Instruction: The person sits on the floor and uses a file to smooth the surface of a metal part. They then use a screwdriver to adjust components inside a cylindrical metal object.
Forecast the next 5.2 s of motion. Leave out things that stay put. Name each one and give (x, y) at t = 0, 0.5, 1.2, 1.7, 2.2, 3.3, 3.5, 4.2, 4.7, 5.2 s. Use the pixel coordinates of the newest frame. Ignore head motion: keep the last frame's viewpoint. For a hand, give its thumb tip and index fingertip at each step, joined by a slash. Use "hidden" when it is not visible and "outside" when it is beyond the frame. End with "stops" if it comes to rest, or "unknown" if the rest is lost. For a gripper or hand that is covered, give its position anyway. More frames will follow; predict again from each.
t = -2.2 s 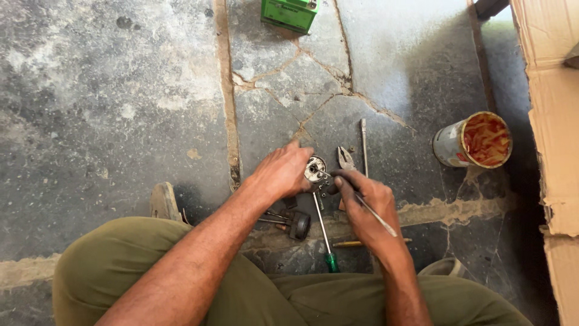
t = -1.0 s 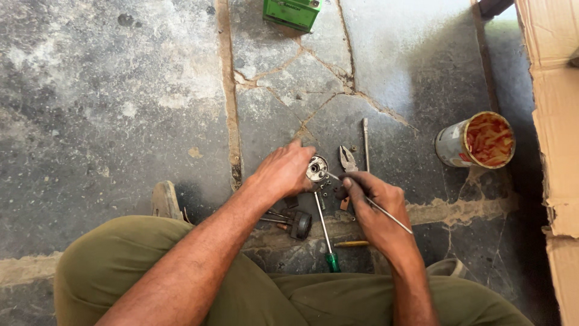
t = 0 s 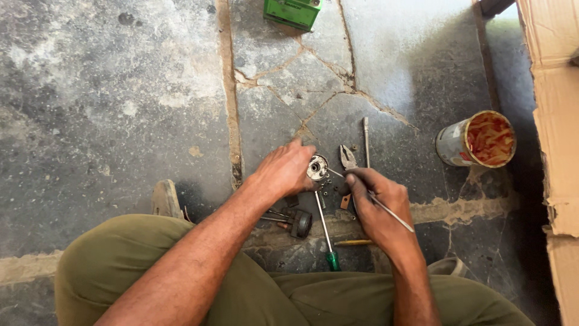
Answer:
thin metal file: (371, 197) (367, 200) (391, 198) (372, 201) (360, 207) (358, 207) stops
left hand: (310, 188)/(305, 161) (305, 187)/(308, 155) (316, 194)/(322, 149) (313, 185)/(310, 149) (310, 183)/(310, 152) (299, 162)/(311, 156) (301, 165)/(312, 156) (296, 168)/(304, 156) (304, 173)/(307, 153) (300, 170)/(305, 154)
right hand: (351, 179)/(349, 173) (344, 184)/(342, 177) (366, 178)/(360, 172) (353, 183)/(349, 174) (342, 192)/(340, 182) (338, 192)/(339, 184) (344, 190)/(343, 182) (343, 186)/(342, 180) (343, 190)/(340, 184) (341, 189)/(339, 183)

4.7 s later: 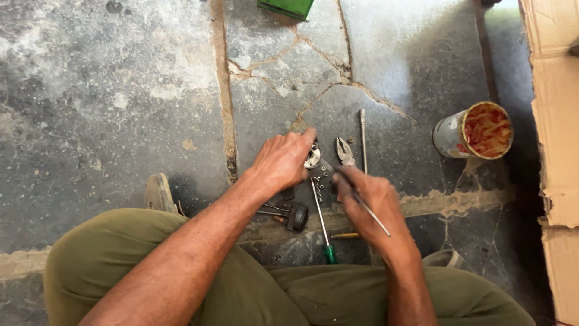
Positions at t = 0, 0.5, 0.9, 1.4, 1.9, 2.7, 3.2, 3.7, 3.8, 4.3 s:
thin metal file: (356, 195) (355, 195) (356, 195) (350, 191) (349, 193) stops
left hand: (300, 165)/(303, 145) (296, 163)/(300, 147) (297, 163)/(302, 143) (298, 168)/(304, 147) (302, 174)/(325, 141) (301, 169)/(301, 144) (303, 169)/(301, 141) stops

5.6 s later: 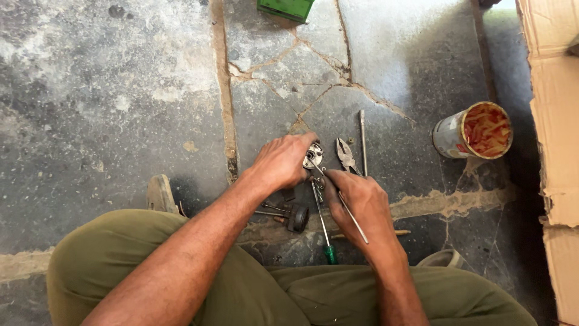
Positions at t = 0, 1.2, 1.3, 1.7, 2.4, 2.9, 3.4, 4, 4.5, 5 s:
left hand: (299, 170)/(309, 143) (295, 163)/(309, 147) (298, 164)/(312, 148) (300, 162)/(311, 147) (297, 165)/(311, 148) (293, 165)/(311, 136) (300, 166)/(308, 130) stops
right hand: (327, 185)/(326, 174) (331, 179)/(335, 179) (332, 186)/(335, 186) (333, 177)/(334, 173) (329, 179)/(332, 177) (330, 172)/(334, 168) (325, 175)/(328, 166) (325, 177)/(328, 176) stops

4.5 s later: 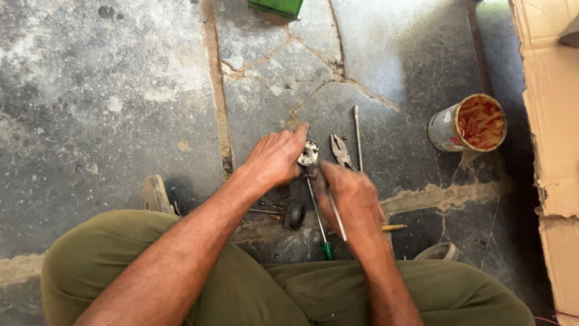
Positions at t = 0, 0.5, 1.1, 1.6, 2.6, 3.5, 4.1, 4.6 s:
thin metal file: (330, 197) (328, 197) (328, 195) (333, 192) (320, 220) (304, 227) stops
cylindrical metal motor part: (308, 153) (307, 154) (307, 154) (308, 155) (301, 162) (303, 169) stops
dark grey cloth rag: hidden hidden hidden hidden hidden hidden (449, 231) (403, 215)
left hand: (291, 162)/(300, 124) (290, 165)/(300, 126) (293, 165)/(298, 123) (291, 164)/(300, 122) (300, 185)/(306, 149) (296, 194)/(295, 159) (296, 189)/(306, 154) (296, 186)/(308, 156)
right hand: (318, 175)/(320, 172) (317, 174)/(321, 174) (317, 173)/(320, 174) (321, 169)/(322, 165) (330, 209)/(323, 197) unknown

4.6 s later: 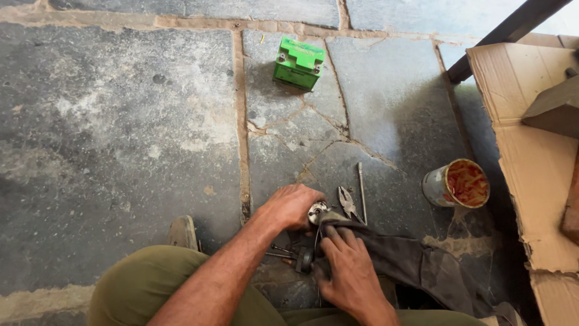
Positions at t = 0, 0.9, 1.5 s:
right hand: (322, 265)/(326, 246) (313, 253)/(319, 237) (318, 255)/(320, 240)

